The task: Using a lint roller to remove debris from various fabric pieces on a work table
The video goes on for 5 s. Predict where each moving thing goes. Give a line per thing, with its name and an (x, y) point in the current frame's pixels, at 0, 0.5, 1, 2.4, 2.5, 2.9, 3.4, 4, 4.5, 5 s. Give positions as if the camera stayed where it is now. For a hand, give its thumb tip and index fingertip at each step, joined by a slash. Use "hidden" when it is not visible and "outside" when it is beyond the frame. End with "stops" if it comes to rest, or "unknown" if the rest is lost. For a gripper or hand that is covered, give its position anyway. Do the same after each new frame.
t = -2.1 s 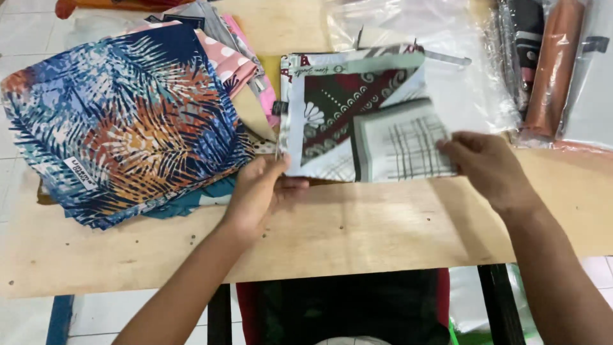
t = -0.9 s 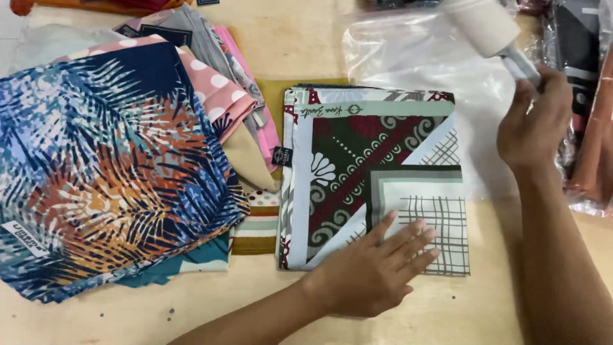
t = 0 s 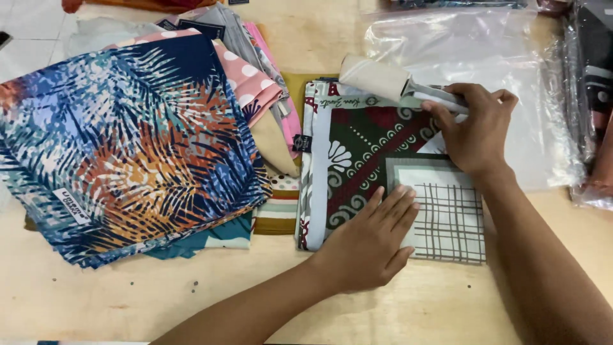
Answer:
lint roller with gray handle: (397, 86) (390, 62) (358, 82) (467, 138) (472, 111) (515, 83) (475, 214) (455, 219) (474, 217) (474, 234)
left hand: (414, 252)/(419, 205) (411, 250)/(416, 204) (408, 250)/(414, 204) (359, 162)/(343, 117) (358, 164)/(341, 118) (363, 159)/(370, 123) (351, 180)/(345, 136) (337, 174)/(335, 134) (332, 165)/(335, 133) (321, 169)/(330, 134)
right hand: (424, 106)/(450, 89) (419, 83)/(441, 85) (391, 93)/(408, 82) (489, 147)/(498, 142) (490, 128)/(511, 125) (529, 124)/(544, 130) (494, 258)/(505, 240) (464, 267)/(483, 246) (478, 265)/(493, 242) (474, 278)/(496, 259)

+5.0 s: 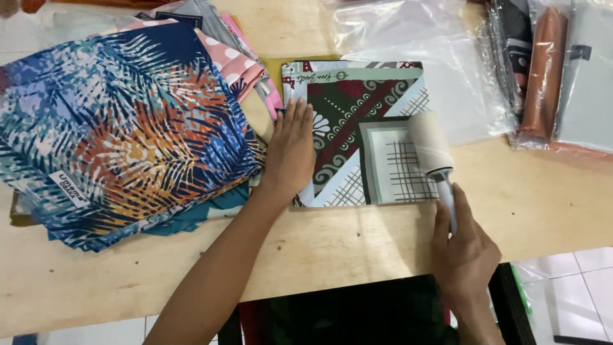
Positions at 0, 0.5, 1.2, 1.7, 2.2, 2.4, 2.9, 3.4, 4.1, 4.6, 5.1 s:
lint roller with gray handle: (438, 162) (430, 170) (432, 184) (499, 168) (370, 201) (331, 204) (333, 206) (315, 219) (441, 211) (420, 193) (366, 179)
left hand: (306, 139)/(310, 106) (310, 141)/(303, 104) (307, 138)/(302, 103) (336, 123)/(322, 91) (366, 237)/(345, 227) (329, 234)/(311, 233) (328, 235)/(311, 229) (316, 256)/(292, 244) (416, 249)/(415, 239) (404, 246)/(406, 240) (318, 155)/(305, 116)
right hand: (443, 206)/(457, 187) (439, 212)/(449, 194) (436, 229)/(452, 211) (490, 221)/(510, 205) (421, 195)/(419, 155) (411, 191)/(401, 159) (411, 192)/(402, 160) (412, 192)/(403, 161) (411, 263)/(390, 237) (417, 235)/(404, 230) (368, 216)/(383, 186)

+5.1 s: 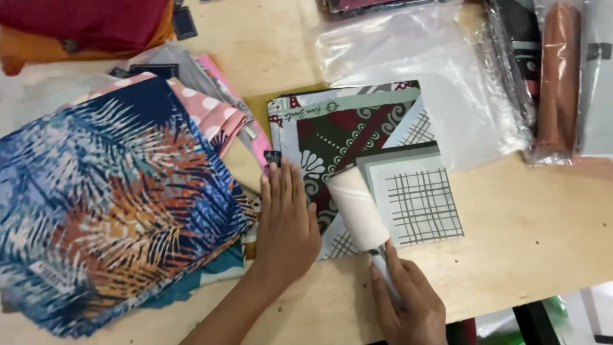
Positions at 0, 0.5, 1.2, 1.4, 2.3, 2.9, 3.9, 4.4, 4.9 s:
lint roller with gray handle: (369, 232) (493, 189) (421, 228) (465, 196) (473, 188) (346, 105) (385, 111) (418, 85) (421, 77)
left hand: (314, 205)/(296, 164) (317, 205)/(298, 164) (319, 207)/(297, 167) (319, 206)/(298, 167) (372, 232)/(386, 200) (413, 252)/(440, 235) (410, 259)/(436, 237) (409, 255)/(436, 237) (407, 253)/(435, 235)
right hand: (374, 274)/(387, 240) (488, 222)/(512, 204) (434, 252)/(456, 251) (476, 224)/(488, 223) (488, 225)/(488, 215) (373, 113)/(367, 100) (405, 120)/(403, 98) (438, 100)/(444, 85) (443, 95)/(448, 81)

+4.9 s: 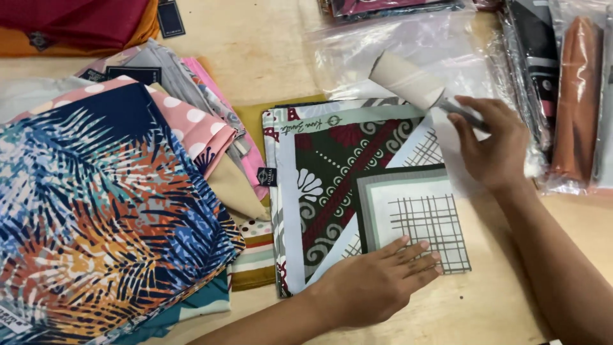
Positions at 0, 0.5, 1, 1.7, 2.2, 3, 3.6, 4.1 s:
lint roller with gray handle: (428, 93) (436, 100) (440, 98) (442, 148) (467, 134) (433, 134) (443, 111) (440, 111)
left hand: (407, 288)/(437, 269) (405, 288)/(439, 270) (405, 289)/(440, 271) (405, 287)/(438, 269) (405, 284)/(438, 275) (407, 281)/(428, 259) stops
right hand: (452, 114)/(458, 99) (460, 114)/(469, 99) (466, 112)/(473, 98) (476, 152)/(468, 136) (499, 130)/(494, 142) (459, 145)/(466, 132) (468, 124)/(481, 113) (465, 122)/(480, 110)

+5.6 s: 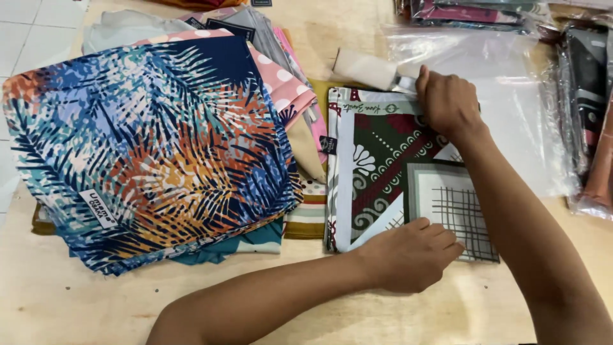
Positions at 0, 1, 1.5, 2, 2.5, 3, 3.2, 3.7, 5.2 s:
lint roller with gray handle: (385, 75) (444, 158) (374, 115) (402, 145) (396, 126) (397, 87) (414, 135) (425, 120) (506, 123)
left hand: (438, 258)/(449, 254) (449, 264)/(449, 253) (448, 263)/(448, 254) (440, 258)/(449, 255) (439, 260)/(453, 253) (437, 261)/(453, 252) (440, 259)/(447, 257) (438, 259)/(445, 255) (444, 259)/(461, 246)
right hand: (421, 70)/(429, 99) (484, 146)/(493, 178) (412, 103)/(425, 130) (446, 127)/(463, 158) (441, 111)/(452, 148) (441, 82)/(447, 118) (461, 118)/(470, 148) (474, 108)/(472, 140) (552, 133)/(546, 166)

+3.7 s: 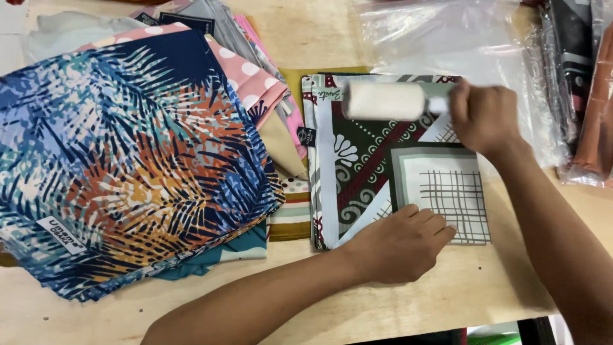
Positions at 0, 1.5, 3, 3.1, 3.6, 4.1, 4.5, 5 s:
lint roller with gray handle: (407, 103) (492, 97) (500, 191) (486, 197) (496, 192) (542, 126) (513, 71) (519, 82)
left hand: (430, 246)/(438, 241) (436, 246)/(453, 231) (415, 110)/(431, 96) (413, 109)/(432, 96) (412, 110)/(430, 96) (414, 90)/(446, 81) (380, 250)/(382, 218) (351, 235)/(361, 232)
right hand: (458, 84)/(458, 119) (540, 103)/(536, 138) (549, 181)/(536, 202) (523, 189)/(535, 214) (544, 180)/(540, 205) (602, 137)/(541, 171) (526, 101)/(541, 107) (479, 244)/(478, 210)

